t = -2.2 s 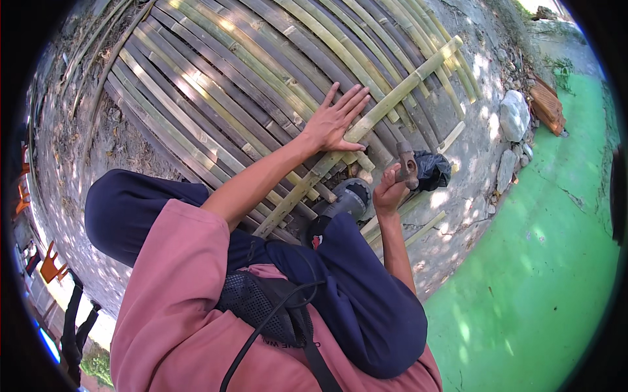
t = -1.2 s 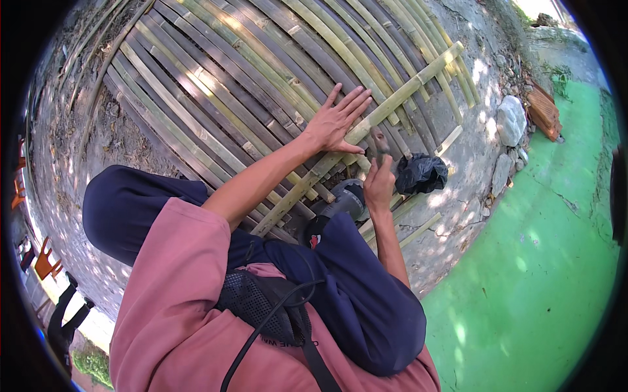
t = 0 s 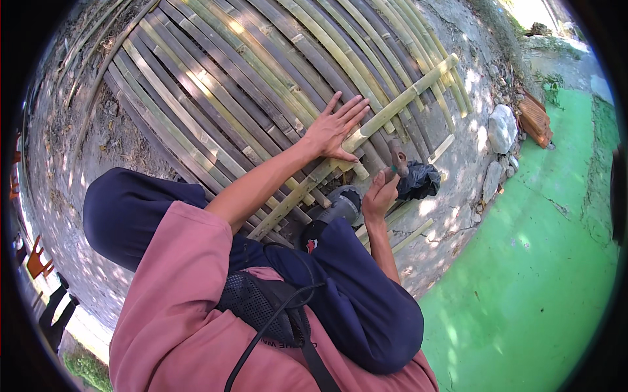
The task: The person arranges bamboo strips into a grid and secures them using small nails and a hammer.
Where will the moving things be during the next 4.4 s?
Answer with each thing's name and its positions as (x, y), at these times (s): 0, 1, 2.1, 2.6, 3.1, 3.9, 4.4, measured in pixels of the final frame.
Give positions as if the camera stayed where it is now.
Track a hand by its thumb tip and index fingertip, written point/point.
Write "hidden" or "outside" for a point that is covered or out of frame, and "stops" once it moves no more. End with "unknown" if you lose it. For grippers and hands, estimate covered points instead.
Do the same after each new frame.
hammer with teal handle: (391, 172) (391, 166) (395, 169) (380, 162) (401, 154) (411, 151) (395, 166)
right hand: (378, 172)/(381, 170) (389, 162)/(390, 160) (377, 168)/(384, 163) (374, 165)/(382, 160) (399, 148)/(390, 150) (408, 147)/(407, 145) (391, 165)/(388, 160)

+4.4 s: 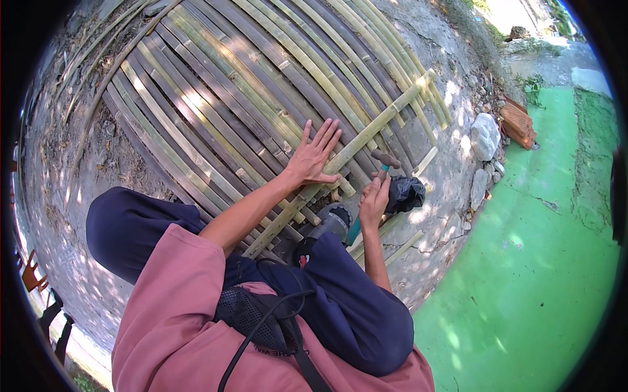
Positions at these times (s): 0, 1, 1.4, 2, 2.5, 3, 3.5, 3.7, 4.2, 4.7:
hammer with teal handle: (379, 181) (386, 169) (365, 176) (377, 183) (347, 179) (345, 180) (350, 179) (386, 173) (392, 186) (356, 180)
right hand: (375, 180)/(372, 176) (383, 167)/(381, 161) (369, 180)/(369, 173) (364, 187)/(365, 186) (350, 184)/(356, 184) (346, 188)/(352, 185) (352, 182)/(358, 180) (370, 181)/(374, 180) (366, 184)/(370, 183) (355, 184)/(359, 180)

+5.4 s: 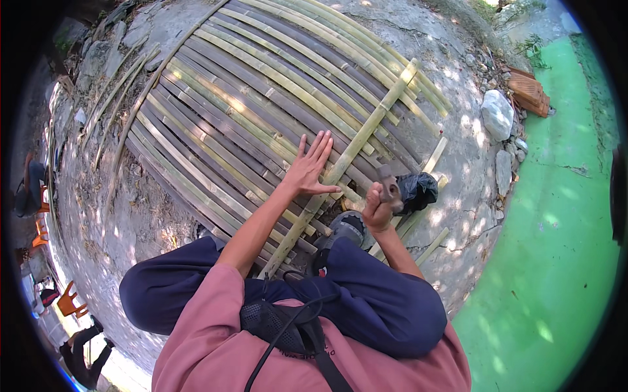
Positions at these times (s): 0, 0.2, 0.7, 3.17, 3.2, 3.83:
hammer with teal handle: (387, 192) (357, 182) (359, 190) (397, 173) stops
left hand: (338, 189)/(329, 137) (319, 179)/(325, 141) (316, 172)/(329, 140) (280, 155)/(290, 120) (282, 155)/(289, 121) (283, 156)/(282, 124)
right hand: (364, 189)/(367, 186) (355, 188)/(359, 183) (356, 197)/(362, 194) (385, 178)/(394, 179) stops

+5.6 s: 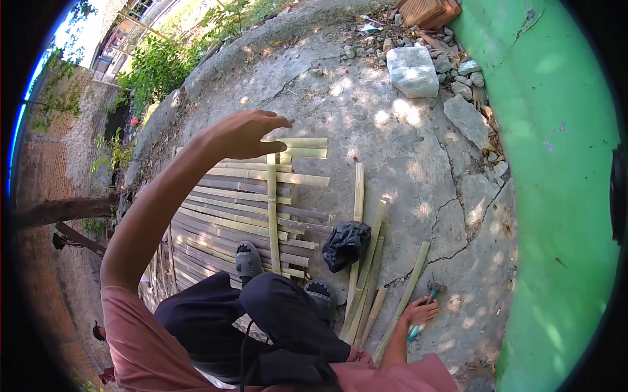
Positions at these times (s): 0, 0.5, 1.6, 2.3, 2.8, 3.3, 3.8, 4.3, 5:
hammer with teal handle: (425, 306) (431, 300) (415, 268) stops
left hand: (283, 151)/(286, 132) (242, 183)/(243, 166) (268, 238)/(262, 228) (270, 236)/(265, 231) (263, 239)/(258, 235) (261, 240)/(255, 234) (260, 241)/(253, 232) (266, 240)/(260, 234) (270, 234)/(263, 233)
right hand: (428, 297)/(435, 301) (431, 294)/(438, 299) (308, 248)/(309, 238) (307, 248)/(309, 239) (306, 247)/(308, 239) (313, 245)/(319, 237) (313, 246)/(318, 238) (310, 248)/(314, 240) (310, 248)/(313, 241)

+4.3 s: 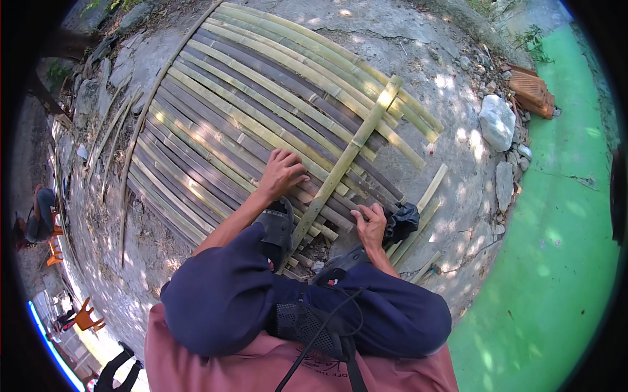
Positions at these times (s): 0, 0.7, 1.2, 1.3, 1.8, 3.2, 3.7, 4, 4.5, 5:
left hand: (307, 179)/(303, 169) (314, 174)/(305, 169) (315, 175)/(305, 170) (316, 174)/(306, 169) (311, 177)/(305, 171) (304, 190)/(306, 173) (302, 191)/(307, 174) (304, 191)/(309, 173) (313, 184)/(321, 159) (318, 183)/(321, 154)
right hand: (354, 212)/(361, 205) (355, 212)/(361, 207) (354, 213)/(362, 206) (355, 212)/(362, 206) (356, 212)/(363, 206) (360, 212)/(354, 211) (359, 213)/(353, 213) (359, 214)/(353, 214) (369, 208)/(362, 205) (371, 208)/(363, 208)

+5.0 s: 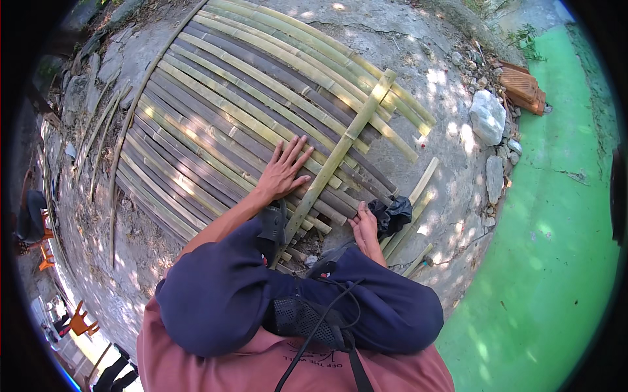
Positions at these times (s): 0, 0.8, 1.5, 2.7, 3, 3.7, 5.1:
dark brown bamboo strip: (243, 139) (244, 139) (244, 139) (225, 127) (231, 127) (231, 128) (245, 135)
left hand: (311, 177)/(314, 147) (313, 174)/(315, 147) (309, 170)/(307, 141) (265, 144)/(247, 130) (262, 146)/(245, 131) (262, 146)/(244, 129) (256, 147)/(242, 127)
right hand: (363, 202)/(354, 202) (360, 202)/(355, 202) (358, 201)/(355, 201) (358, 202)/(360, 200) (357, 204)/(359, 202) (352, 207)/(360, 200) (345, 213)/(352, 206)

